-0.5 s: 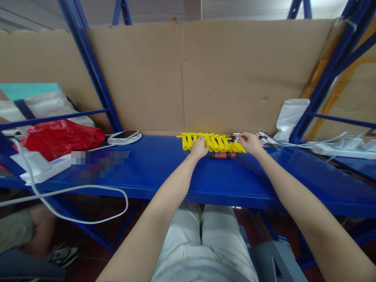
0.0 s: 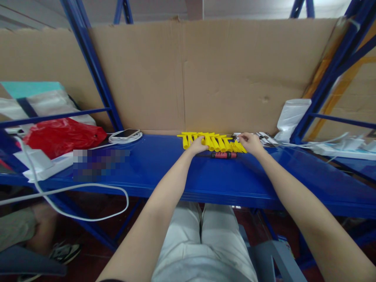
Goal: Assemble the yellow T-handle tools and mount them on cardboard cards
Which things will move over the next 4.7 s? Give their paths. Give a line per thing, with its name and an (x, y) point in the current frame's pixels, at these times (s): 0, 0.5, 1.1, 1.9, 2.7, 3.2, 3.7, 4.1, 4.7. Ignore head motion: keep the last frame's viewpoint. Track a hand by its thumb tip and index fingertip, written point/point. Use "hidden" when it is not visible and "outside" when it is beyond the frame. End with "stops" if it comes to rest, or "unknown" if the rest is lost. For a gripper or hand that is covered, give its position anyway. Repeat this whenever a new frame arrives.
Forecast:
yellow T-handle scraper body: (209, 142) (208, 143) (208, 143) (208, 143) (208, 143) (209, 142) (205, 135) (230, 133) (231, 137)
left hand: (206, 147)/(205, 137) (198, 139)/(203, 137) (195, 142)/(200, 142) (144, 142)/(131, 135) (191, 132)/(192, 132) (213, 146)/(207, 141) (205, 134)/(202, 132) (220, 140)/(221, 135) (224, 144)/(226, 140)
right hand: (240, 138)/(236, 138) (239, 138)/(236, 139) (239, 139)/(236, 139) (239, 140)/(235, 140) (240, 139)/(235, 139) (239, 139)/(236, 139) (239, 139)/(235, 139) (237, 133)/(238, 132) (245, 128)/(246, 126)

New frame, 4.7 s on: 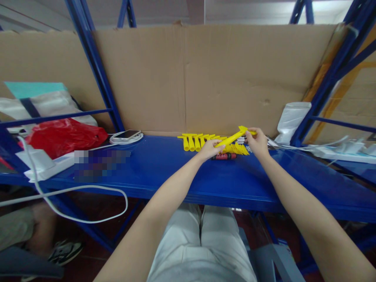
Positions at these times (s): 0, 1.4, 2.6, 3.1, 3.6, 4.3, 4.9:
yellow T-handle scraper body: (231, 139) (207, 149) stops
gray metal blade: hidden hidden (259, 148) (259, 148) (259, 149) (260, 147) (233, 139)
left hand: (225, 146)/(226, 142) (215, 144)/(213, 143) stops
right hand: (246, 130)/(247, 128) (232, 138)/(229, 135) (257, 148)/(266, 146) (256, 147)/(264, 145) (254, 146)/(266, 144) (255, 144)/(263, 143) (240, 142)/(242, 145)

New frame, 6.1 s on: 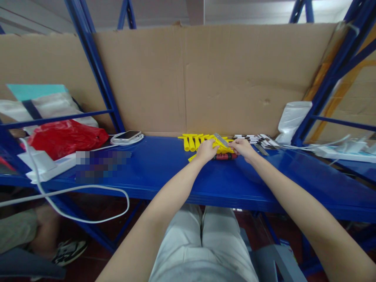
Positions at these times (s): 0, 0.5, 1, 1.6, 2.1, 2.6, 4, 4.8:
gray metal blade: (222, 141) (223, 139) (226, 141) (228, 145) (229, 146) (229, 146) (229, 146) hidden
small yellow clamp plate: hidden hidden hidden (244, 150) (244, 150) (245, 150) (245, 142) (232, 146)
left hand: (217, 145)/(215, 140) (216, 146)/(222, 139) (218, 147)/(226, 142) (220, 148)/(225, 141) (220, 148)/(224, 142) (221, 149)/(225, 142) (221, 149)/(224, 142) (225, 151)/(226, 141)
right hand: (225, 143)/(231, 146) (225, 144)/(232, 147) (226, 144)/(228, 147) (243, 143)/(242, 146) (245, 150)/(248, 149) (246, 151)/(248, 151) (244, 140)/(244, 138) (226, 140)/(232, 142)

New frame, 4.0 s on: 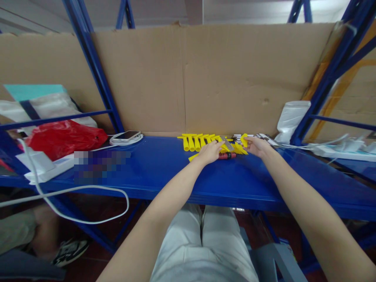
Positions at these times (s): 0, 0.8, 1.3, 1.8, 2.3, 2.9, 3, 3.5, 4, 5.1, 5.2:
small yellow clamp plate: (244, 141) (232, 145) (230, 146) (229, 146) (228, 146) (228, 146) (228, 146) (229, 146) (230, 148) (232, 152) (232, 152)
left hand: (220, 148)/(224, 142) (224, 151)/(225, 140) (225, 150)/(229, 144) (222, 148)/(225, 144) (223, 148)/(227, 143) (221, 148)/(225, 145) (221, 148)/(224, 145) (223, 149)/(226, 146) (224, 150)/(227, 149) (226, 153)/(229, 152) (226, 153)/(230, 152)
right hand: (243, 139)/(244, 137) (225, 139)/(231, 142) (225, 141)/(232, 144) (227, 141)/(229, 143) (227, 143)/(228, 145) (259, 149)/(252, 147) (259, 150)/(252, 147) (254, 151)/(249, 152) (247, 148)/(248, 150) (228, 143)/(231, 139) (228, 143)/(231, 138)

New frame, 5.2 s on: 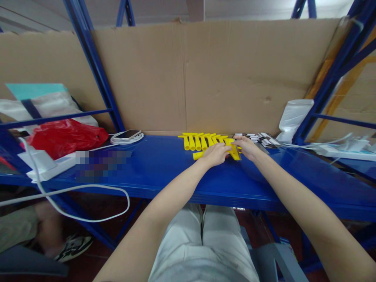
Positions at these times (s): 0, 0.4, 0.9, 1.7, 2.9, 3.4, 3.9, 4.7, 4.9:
yellow T-handle scraper body: (216, 154) (215, 153) (215, 153) (212, 150) (207, 148) (208, 153) (208, 154) (211, 155) (211, 155)
small yellow clamp plate: (233, 151) (233, 151) (233, 151) (228, 142) (208, 130) (211, 136) (214, 138) (219, 137) (221, 137)
left hand: (227, 152)/(231, 151) (227, 152)/(230, 151) (227, 152)/(231, 150) (223, 147)/(226, 138) (213, 139)/(210, 137) (215, 144)/(214, 142) (217, 145)/(216, 143) (222, 148)/(221, 145) (223, 148)/(223, 145)
right hand: (229, 142)/(232, 138) (231, 142)/(232, 138) (230, 141)/(232, 137) (227, 143)/(225, 137) (258, 151)/(254, 149) unknown

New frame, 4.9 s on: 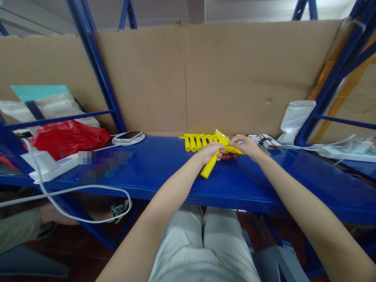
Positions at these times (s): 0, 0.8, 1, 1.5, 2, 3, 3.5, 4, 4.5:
small yellow clamp plate: (222, 139) (222, 138) (215, 138) (212, 138) stops
red and black screwdriver: (226, 157) (226, 157) (226, 157) (225, 156) (238, 142) (251, 133) (252, 132) (252, 132) (248, 133)
left hand: (225, 149)/(224, 146) (225, 147)/(223, 144) (219, 146)/(218, 144) (216, 145)/(216, 143) (215, 144)/(214, 143) (216, 148)/(216, 146) stops
right hand: (229, 143)/(231, 144) (228, 140)/(230, 137) (227, 149)/(229, 146) (228, 158)/(229, 155) (244, 129)/(250, 134) (267, 117)/(270, 127) (267, 117)/(270, 127) (267, 117)/(269, 125) (262, 119)/(263, 120)

